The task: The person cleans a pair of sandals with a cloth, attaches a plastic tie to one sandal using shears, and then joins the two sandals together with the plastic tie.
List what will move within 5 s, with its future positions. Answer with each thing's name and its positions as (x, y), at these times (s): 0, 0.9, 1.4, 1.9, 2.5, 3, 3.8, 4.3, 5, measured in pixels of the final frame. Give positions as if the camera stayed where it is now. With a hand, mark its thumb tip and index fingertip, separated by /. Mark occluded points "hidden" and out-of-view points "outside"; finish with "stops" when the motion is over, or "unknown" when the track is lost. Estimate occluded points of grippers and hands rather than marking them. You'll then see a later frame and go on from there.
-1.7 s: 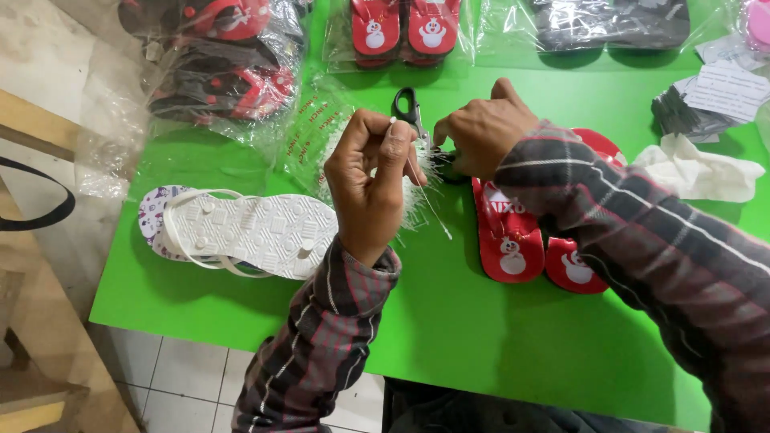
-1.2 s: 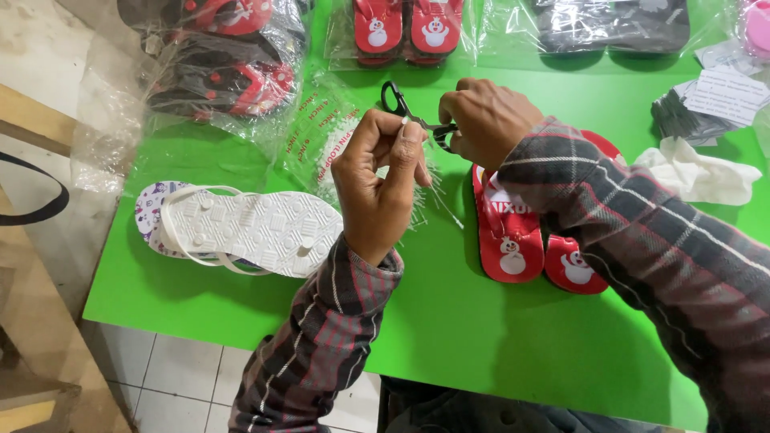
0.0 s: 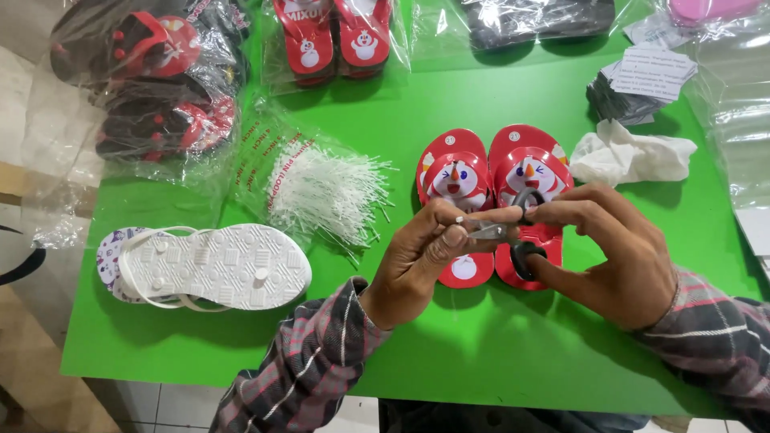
black-handled scissors: (511, 233) (512, 231) (511, 231) (511, 231) (515, 244) (517, 255) (518, 261) (519, 250) (510, 246)
white plastic loop tie: (460, 220) (458, 219) (458, 222) (460, 219) (464, 230) (463, 243) (463, 247) (464, 233) (452, 236)
left hand: (461, 232)/(459, 244) (459, 230)/(458, 234) (463, 237)/(458, 246) (457, 231)/(457, 232) (459, 233)/(460, 227) (461, 247)/(467, 235) (461, 250)/(469, 240) (462, 242)/(461, 236) (438, 230)/(440, 228)
right hand: (525, 257)/(534, 214) (530, 260)/(528, 218) (526, 257)/(526, 219) (524, 257)/(526, 220) (537, 277)/(528, 232) (539, 288)/(526, 243) (543, 298)/(529, 251) (540, 283)/(529, 241) (537, 272)/(521, 238)

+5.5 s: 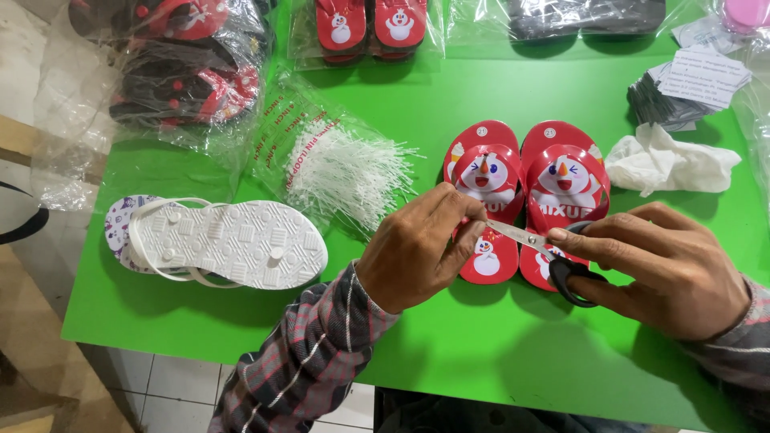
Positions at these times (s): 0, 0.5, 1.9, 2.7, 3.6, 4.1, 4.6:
black-handled scissors: (541, 244) (543, 244) (551, 241) (554, 241) (578, 268) (574, 270) (584, 268)
white plastic loop tie: (486, 221) (488, 218) (496, 221) (496, 217) (543, 259) (551, 256) (558, 264)
left hand: (479, 223)/(477, 218) (483, 218)/(478, 219) (488, 222)/(487, 220) (486, 221)/(485, 215) (542, 263)/(530, 261) (551, 262)/(548, 243) (556, 271)/(551, 259)
right hand: (565, 274)/(556, 237) (567, 275)/(558, 241) (568, 279)/(564, 229) (566, 270)/(569, 230) (554, 281)/(572, 247) (551, 283)/(568, 254) (558, 278)/(586, 246)

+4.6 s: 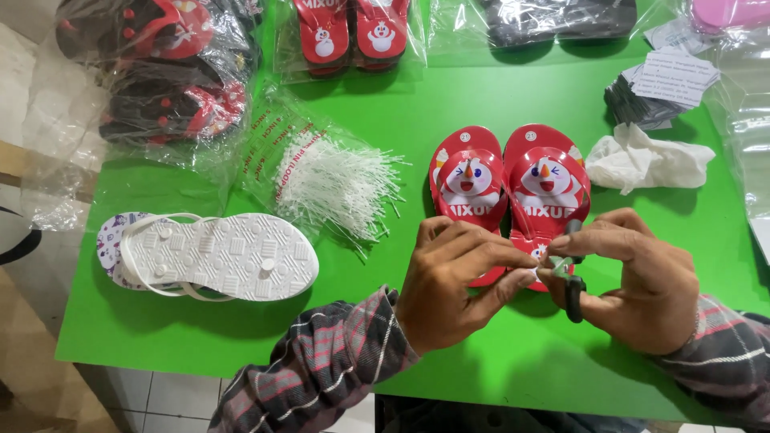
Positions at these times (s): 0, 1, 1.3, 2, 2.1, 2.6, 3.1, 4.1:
black-handled scissors: (565, 269) (546, 284) (542, 270) (540, 265) (540, 264) (543, 262) (544, 259) (540, 274)
white plastic loop tie: (537, 267) (515, 244) (498, 254) (460, 188) (451, 194) (463, 235) (445, 216) (448, 219)
left hand: (535, 274)/(531, 263) (520, 276)/(519, 272) (493, 259)/(496, 257) (490, 264)/(495, 260) (490, 264)/(494, 260) (490, 258)/(497, 254) (489, 249)/(491, 245) (489, 258)/(489, 252)
right hand: (541, 281)/(566, 248) (553, 294)/(551, 263) (549, 295)/(546, 244) (551, 278)/(543, 245) (552, 279)/(542, 245) (555, 277)/(547, 245) (551, 275)/(547, 245) (523, 305)/(542, 259)

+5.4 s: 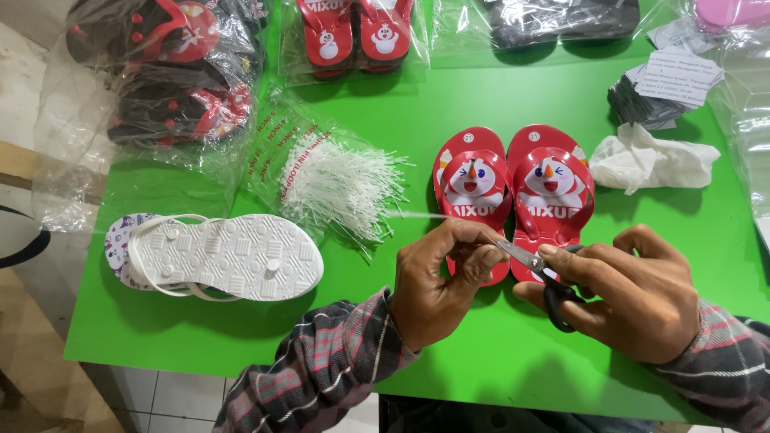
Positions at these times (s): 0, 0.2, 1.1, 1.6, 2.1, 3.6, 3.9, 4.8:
white plastic loop tie: (443, 218) (448, 211) (438, 282) (435, 270) (437, 228) (443, 238) (422, 253) (488, 236)
right hand: (517, 288)/(545, 255) (535, 272)/(549, 246) (522, 278)/(549, 245) (521, 285)/(552, 253) (519, 294)/(552, 257) (522, 301)/(551, 249) (526, 280)/(552, 243) (534, 272)/(552, 244)

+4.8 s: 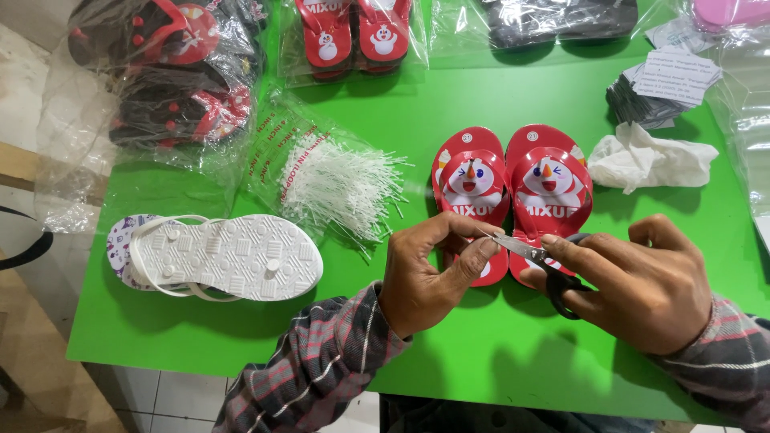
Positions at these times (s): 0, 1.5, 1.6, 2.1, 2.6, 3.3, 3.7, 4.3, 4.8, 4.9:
black-handled scissors: (541, 257) (657, 192) (656, 190) (652, 191) (642, 188) stops
white plastic loop tie: (486, 235) (516, 192) (512, 192) (520, 198) (535, 206) (558, 233) (621, 209) (569, 219) (558, 205) (553, 205)
left hand: (493, 246)/(496, 237) (473, 235)/(466, 241) (470, 234)/(464, 239) (469, 235)/(464, 238) (499, 255)/(494, 257) (513, 250)/(499, 243) (479, 210)/(477, 192) (485, 213)/(482, 187) stops
right hand: (533, 271)/(551, 242) (667, 223)/(674, 193) (666, 222)/(675, 193) (668, 224)/(678, 195) (586, 249)/(577, 206) (585, 235)/(591, 229) (640, 198)/(653, 205) (604, 226)/(625, 236) (594, 216)/(621, 229) (586, 210)/(612, 225)

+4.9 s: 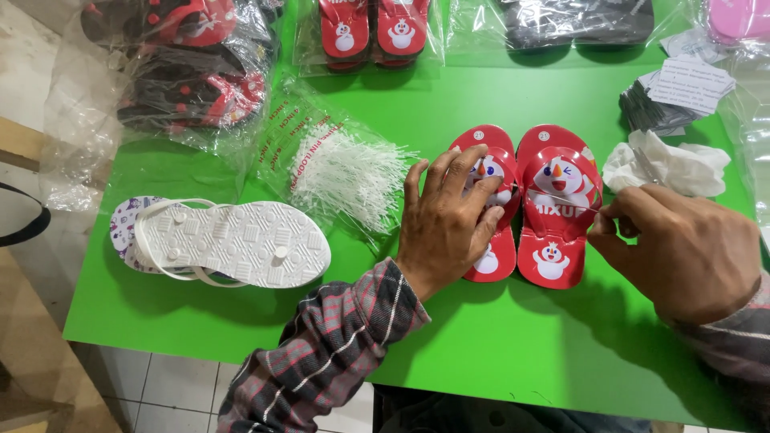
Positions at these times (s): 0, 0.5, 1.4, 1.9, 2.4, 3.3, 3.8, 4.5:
white plastic loop tie: (563, 206) (537, 197) (528, 195) (526, 193) (527, 191) (518, 187) (518, 187) (526, 188)
left hand: (497, 209)/(497, 181) (498, 198)/(498, 177) (483, 193)/(476, 195) (473, 191)/(479, 187) (478, 198)/(475, 185) (491, 189)/(488, 174) (480, 181)/(480, 172) (485, 180)/(495, 170)
right hand: (596, 211)/(621, 228) (575, 198)/(585, 202) (567, 200)/(587, 205) (564, 199)/(582, 206) (563, 201)/(582, 206) (555, 199)/(565, 204) (553, 201)/(564, 197) (568, 190)/(574, 197)

